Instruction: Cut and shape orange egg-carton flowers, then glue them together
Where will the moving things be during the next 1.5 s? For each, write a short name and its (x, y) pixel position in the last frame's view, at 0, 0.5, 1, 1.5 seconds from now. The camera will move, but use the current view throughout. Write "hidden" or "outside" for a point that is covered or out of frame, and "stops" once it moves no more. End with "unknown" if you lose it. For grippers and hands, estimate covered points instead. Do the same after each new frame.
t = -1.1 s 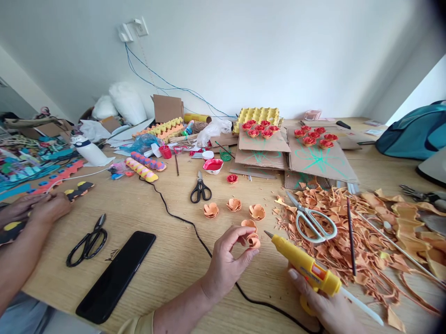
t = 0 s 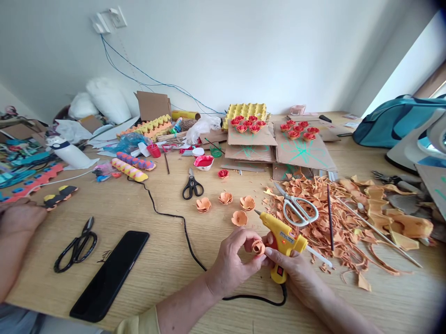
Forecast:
orange egg-carton flower bud: (258, 247) (258, 251) (260, 254) (260, 256)

